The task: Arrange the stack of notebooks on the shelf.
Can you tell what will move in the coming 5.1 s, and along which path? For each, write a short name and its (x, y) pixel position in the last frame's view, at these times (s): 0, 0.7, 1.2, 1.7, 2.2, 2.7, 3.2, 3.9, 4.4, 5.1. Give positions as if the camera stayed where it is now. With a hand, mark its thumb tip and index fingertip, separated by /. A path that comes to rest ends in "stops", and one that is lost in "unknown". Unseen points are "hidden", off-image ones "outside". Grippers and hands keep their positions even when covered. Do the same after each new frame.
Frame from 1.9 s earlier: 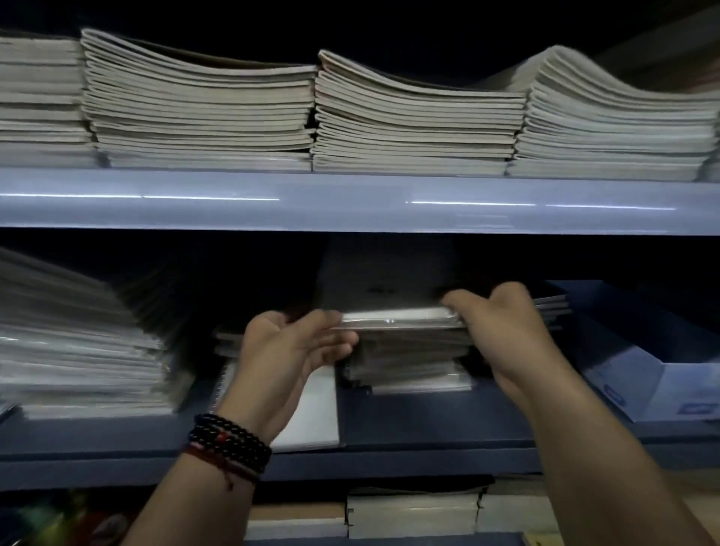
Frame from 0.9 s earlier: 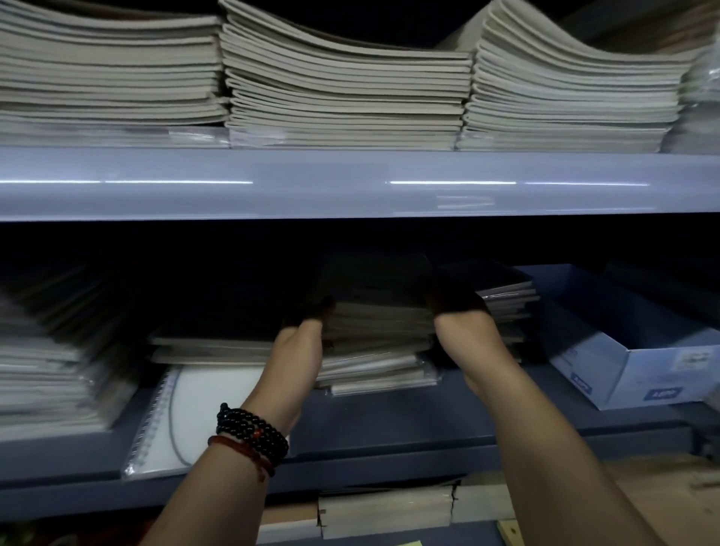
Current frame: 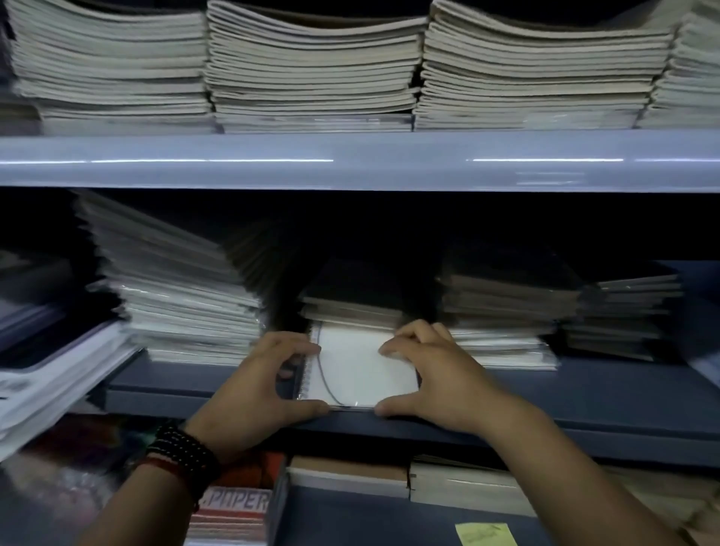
white spiral notebook with elastic cord: (358, 360) (350, 334) (352, 339) (352, 338) hidden hidden hidden hidden hidden hidden
small wrapped spiral notepad: hidden hidden (351, 314) (345, 316) (349, 345) (362, 386) (349, 371) (402, 289) (556, 249) (642, 236)
stack of thin white notebooks: (354, 302) (348, 298) (358, 278) (364, 281) (357, 318) stops
left hand: (333, 413)/(324, 351) (326, 318)/(307, 333) (322, 350)/(319, 328) (340, 347)/(324, 313) (300, 332)/(317, 339) (340, 388)/(351, 381) (323, 393)/(335, 368) (361, 336)/(353, 313) (569, 266)/(548, 273) (645, 262)/(649, 244)
right hand: (372, 411)/(375, 344) (377, 314)/(396, 326) (388, 304)/(401, 336) (354, 342)/(364, 332) (371, 369)/(362, 360) (378, 354)/(374, 344) (376, 330)/(388, 315) (433, 315)/(435, 309) (601, 281)/(585, 289) (660, 271)/(641, 268)

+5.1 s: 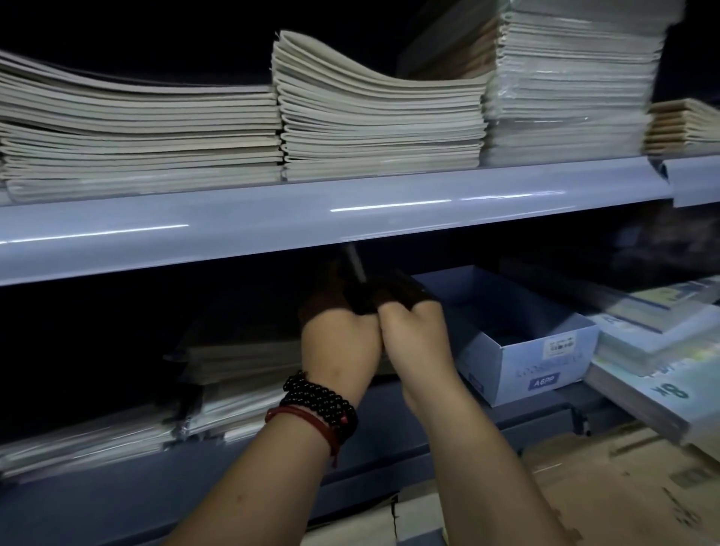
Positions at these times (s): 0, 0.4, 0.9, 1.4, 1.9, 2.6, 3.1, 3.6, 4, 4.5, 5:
small wrapped spiral notepad: (358, 270) (386, 269) (385, 285) (388, 286) (388, 286) hidden hidden hidden hidden hidden hidden
thick wrapped spiral notebook with barcode: hidden hidden hidden hidden hidden hidden (50, 454) (55, 441) (31, 475) (83, 458) (54, 514)
stack of thin white notebooks: (90, 433) (90, 433) (90, 433) (90, 433) (90, 433) (90, 433) (40, 418) (2, 406) outside outside outside
left hand: (366, 295)/(365, 277) (417, 293)/(397, 281) (379, 296)/(395, 314) (411, 328)/(417, 343) (210, 394)/(201, 379) outside outside outside outside/(5, 436) outside/(20, 441) (1, 471)/(31, 442)
right hand: (374, 303)/(361, 302) (427, 281)/(428, 276) (416, 278)/(418, 287) (438, 311)/(430, 285) (245, 337)/(252, 329) (88, 463)/(92, 467) (74, 461)/(73, 428) (77, 472)/(70, 414) (57, 504)/(16, 416) (118, 516)/(85, 490) outside

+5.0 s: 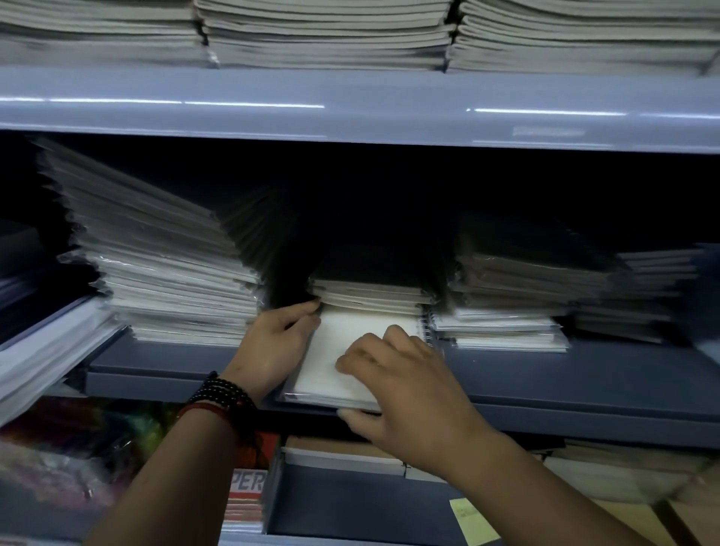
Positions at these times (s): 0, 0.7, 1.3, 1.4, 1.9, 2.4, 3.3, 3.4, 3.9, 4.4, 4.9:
thick wrapped spiral notebook with barcode: (358, 355) (371, 378) (392, 386) (405, 382) (455, 254) (538, 229) (547, 237) stops
stack of thin white notebooks: (369, 287) (422, 303) (422, 303) (422, 303) (422, 303) (422, 303) (422, 303) (402, 312) (340, 298) (335, 296) (348, 291)
left hand: (314, 313)/(322, 300) (312, 389)/(315, 381) (346, 405)/(353, 368) (358, 454)/(365, 367) (398, 328)/(404, 278) (451, 254)/(452, 255) (305, 338)/(313, 310) (306, 350)/(298, 307) (324, 335)/(305, 299) (328, 334)/(300, 300) (339, 324)/(304, 292)
right hand: (342, 410)/(341, 372) (428, 385)/(445, 376) (444, 365)/(439, 373) (453, 347)/(452, 366) (521, 279)/(538, 262) (618, 224)/(614, 233) (407, 336)/(409, 306) (396, 332)/(402, 298) (359, 331)/(385, 317) (366, 331)/(388, 322) (358, 332)/(385, 325)

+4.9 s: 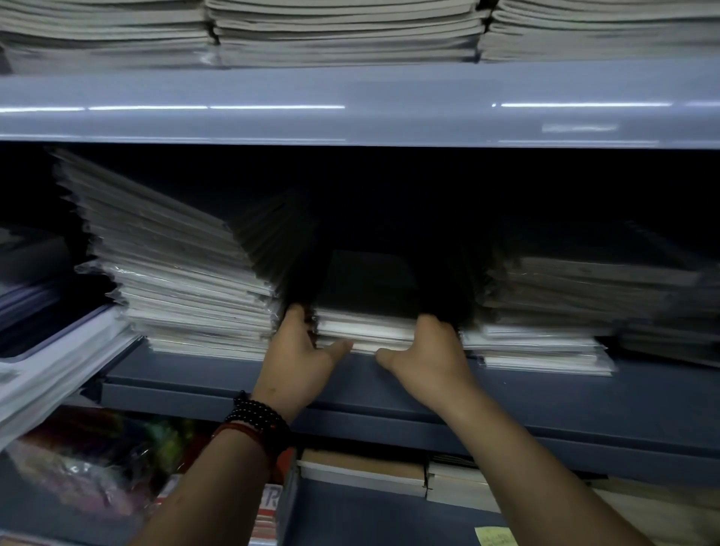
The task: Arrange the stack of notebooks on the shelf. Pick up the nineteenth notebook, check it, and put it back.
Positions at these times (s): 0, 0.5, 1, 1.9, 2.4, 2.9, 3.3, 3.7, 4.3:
thick wrapped spiral notebook with barcode: (591, 250) (591, 250) (591, 250) (591, 250) (591, 250) (591, 250) (591, 250) (593, 217) (587, 201)
stack of thin white notebooks: (366, 310) (366, 308) (369, 307) (369, 311) (382, 315) stops
stack of thick wrapped notebooks: (585, 293) (585, 293) (585, 293) (585, 293) (585, 293) (585, 293) (605, 284) (589, 256) (582, 233)
left hand: (356, 338)/(321, 303) (362, 344)/(322, 308) (326, 297)/(323, 311) (377, 368)/(326, 316) (375, 337)/(346, 306) (491, 296)/(485, 289) (529, 298)/(525, 267) (499, 283)/(481, 240) (508, 303)/(492, 255)
right hand: (377, 347)/(406, 341) (381, 342)/(408, 309) (377, 323)/(402, 299) (383, 349)/(403, 306) (398, 337)/(413, 299) (585, 304)/(567, 317) (616, 304)/(630, 301) (592, 304)/(610, 268) (595, 272)/(611, 241)

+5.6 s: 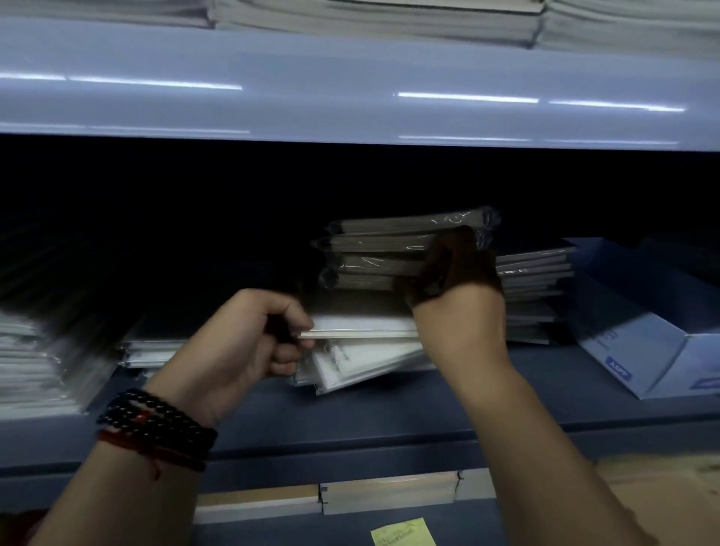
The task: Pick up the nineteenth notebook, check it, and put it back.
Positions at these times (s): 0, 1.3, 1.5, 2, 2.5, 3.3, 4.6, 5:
thick wrapped spiral notebook with barcode: (411, 222) (425, 244) (418, 253) (408, 250) stops
stack of thin white notebooks: (163, 343) (163, 343) hidden hidden hidden hidden (208, 337) (187, 340)
stack of thick wrapped notebooks: (403, 253) (412, 273) (409, 279) (407, 289) stops
white spiral notebook with elastic cord: (360, 315) (299, 337) (255, 343) (243, 330) (207, 337) (159, 352) (204, 306) (200, 311)
left hand: (310, 323)/(310, 323) (244, 337)/(268, 315) (204, 331)/(212, 331) (178, 337)/(181, 324) (120, 341)/(122, 321) (26, 364)/(25, 292) (159, 363)/(145, 321) (316, 354)/(325, 332)
right hand: (406, 279)/(428, 262) (402, 306)/(434, 298) (402, 306)/(429, 303) (286, 319)/(314, 360) (265, 341)/(269, 355) (246, 353)/(255, 340) (224, 346)/(259, 338) (370, 345)/(369, 336)

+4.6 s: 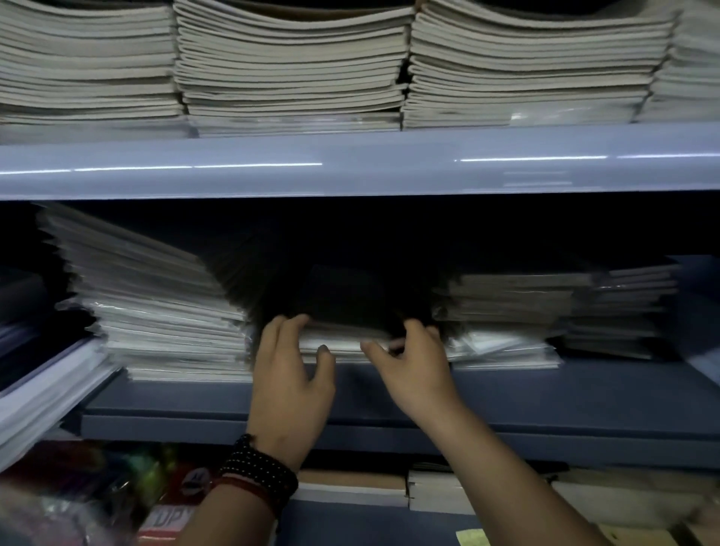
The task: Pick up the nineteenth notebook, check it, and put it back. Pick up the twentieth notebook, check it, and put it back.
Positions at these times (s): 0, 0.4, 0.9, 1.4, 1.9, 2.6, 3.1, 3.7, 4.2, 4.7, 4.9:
thick wrapped spiral notebook with barcode: (518, 268) (518, 268) (530, 257) (535, 265) (550, 267) (550, 267) (550, 267) hidden hidden hidden hidden
stack of thin white notebooks: (343, 332) (327, 334) stops
stack of thick wrapped notebooks: (512, 299) (512, 299) (519, 278) (529, 288) (560, 300) stops
small wrapped spiral notepad: (486, 341) (486, 341) (489, 333) (495, 340) (502, 364) (445, 348) (458, 328) (621, 268) (644, 260) (661, 254) (676, 255)
left hand: (323, 346)/(311, 315) (441, 348)/(449, 330) (473, 344)/(460, 330) (450, 332)/(463, 336) (466, 326)/(466, 338) (401, 326)/(385, 307) (414, 361)/(409, 313) (564, 300)/(551, 294) unknown
right hand: (363, 338)/(387, 334) (486, 343)/(484, 336) (485, 340)/(502, 335) (517, 353)/(513, 345) (508, 335)/(501, 324) (477, 338)/(476, 352) (492, 349)/(478, 339) (653, 286)/(652, 289) unknown

